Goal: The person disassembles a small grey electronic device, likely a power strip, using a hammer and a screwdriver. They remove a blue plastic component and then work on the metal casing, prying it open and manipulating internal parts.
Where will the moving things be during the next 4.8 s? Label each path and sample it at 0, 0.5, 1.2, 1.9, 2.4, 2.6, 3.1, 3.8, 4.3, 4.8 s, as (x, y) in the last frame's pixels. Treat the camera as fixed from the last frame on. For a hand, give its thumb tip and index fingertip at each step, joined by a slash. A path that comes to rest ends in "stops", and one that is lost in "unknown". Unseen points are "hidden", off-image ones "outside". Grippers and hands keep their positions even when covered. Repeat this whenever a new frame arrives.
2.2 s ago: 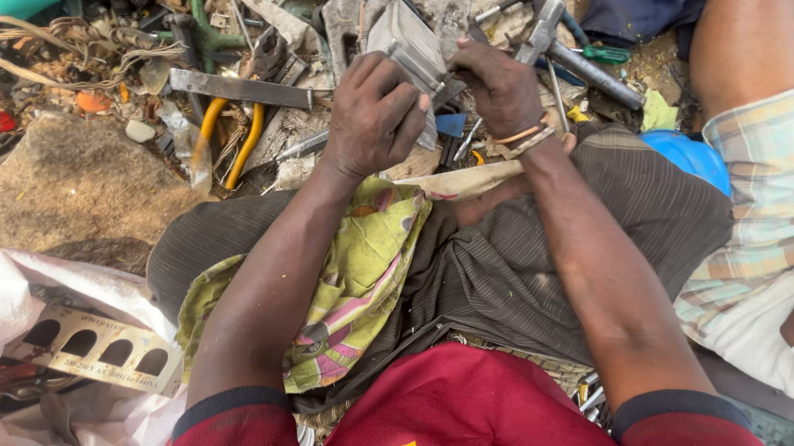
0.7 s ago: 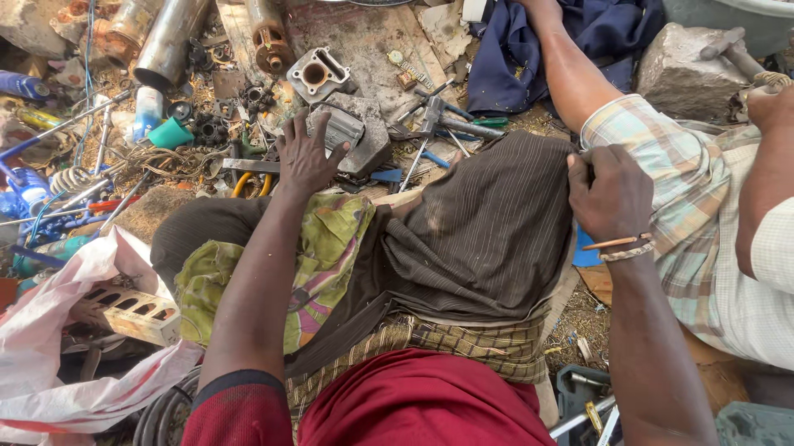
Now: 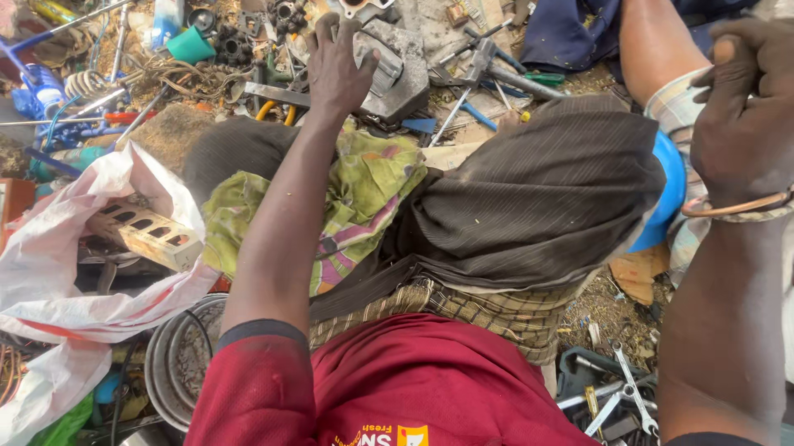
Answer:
grey finned metal device with black wire: (378, 61) (378, 61) (380, 70) (386, 77) (390, 79) (392, 80) (393, 79) (375, 57) (367, 57) (372, 68)
left hand: (377, 53)/(357, 21) (331, 66)/(337, 81) (394, 85)/(387, 74) (395, 78)/(393, 78) (400, 82)/(395, 81) (397, 84)/(397, 71) (397, 92)/(396, 80) (410, 125)/(403, 47) (374, 67)/(350, 29) (356, 97)/(354, 44)
right hand: (729, 72)/(715, 57) outside (415, 98)/(414, 97) (412, 98)/(414, 96) (416, 102)/(420, 100) (416, 103)/(420, 103) (420, 102)/(416, 101) (419, 98)/(420, 87) (388, 81)/(400, 91) (388, 84)/(396, 102)

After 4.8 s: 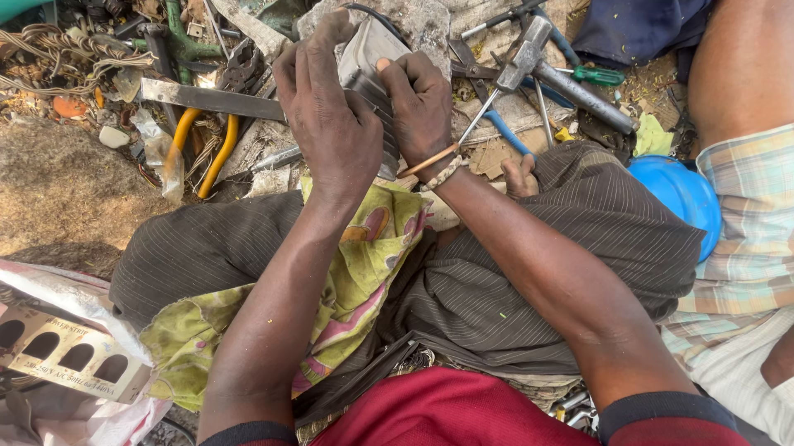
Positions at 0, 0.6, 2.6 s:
grey finned metal device with black wire: (371, 82) (396, 50) hidden
left hand: (336, 93)/(337, 22) (392, 58)/(376, 8) unknown
right hand: (382, 64)/(391, 89) (415, 45)/(420, 54) outside

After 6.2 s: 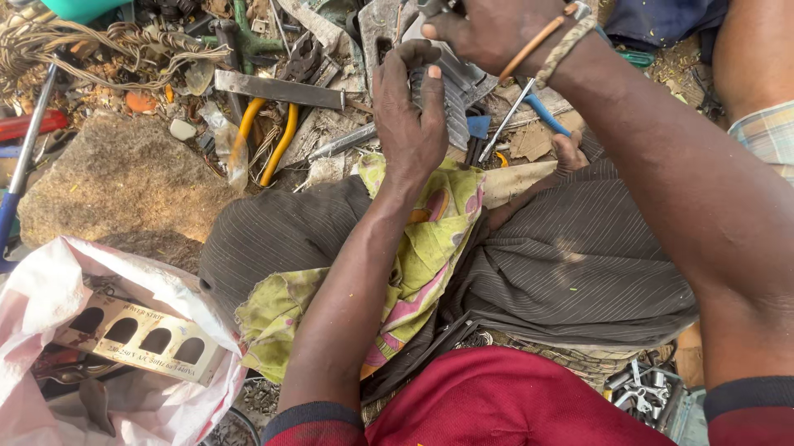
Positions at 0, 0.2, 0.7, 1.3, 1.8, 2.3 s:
grey finned metal device with black wire: (447, 79) (447, 72) (428, 74) (430, 66) (454, 52) (452, 55)
small metal hand tool: (435, 7) (451, 11) (417, 59) (422, 91) hidden hidden
left hand: (435, 70)/(428, 52) (441, 72)/(414, 39) (418, 76)/(408, 34) (402, 91)/(396, 45) (432, 68)/(421, 19) (438, 77)/(421, 16)
right hand: (427, 26)/(447, 10) (446, 37)/(470, 8) outside/(427, 33) (436, 94)/(449, 113) (495, 94)/(510, 87) (497, 118)/(513, 89)

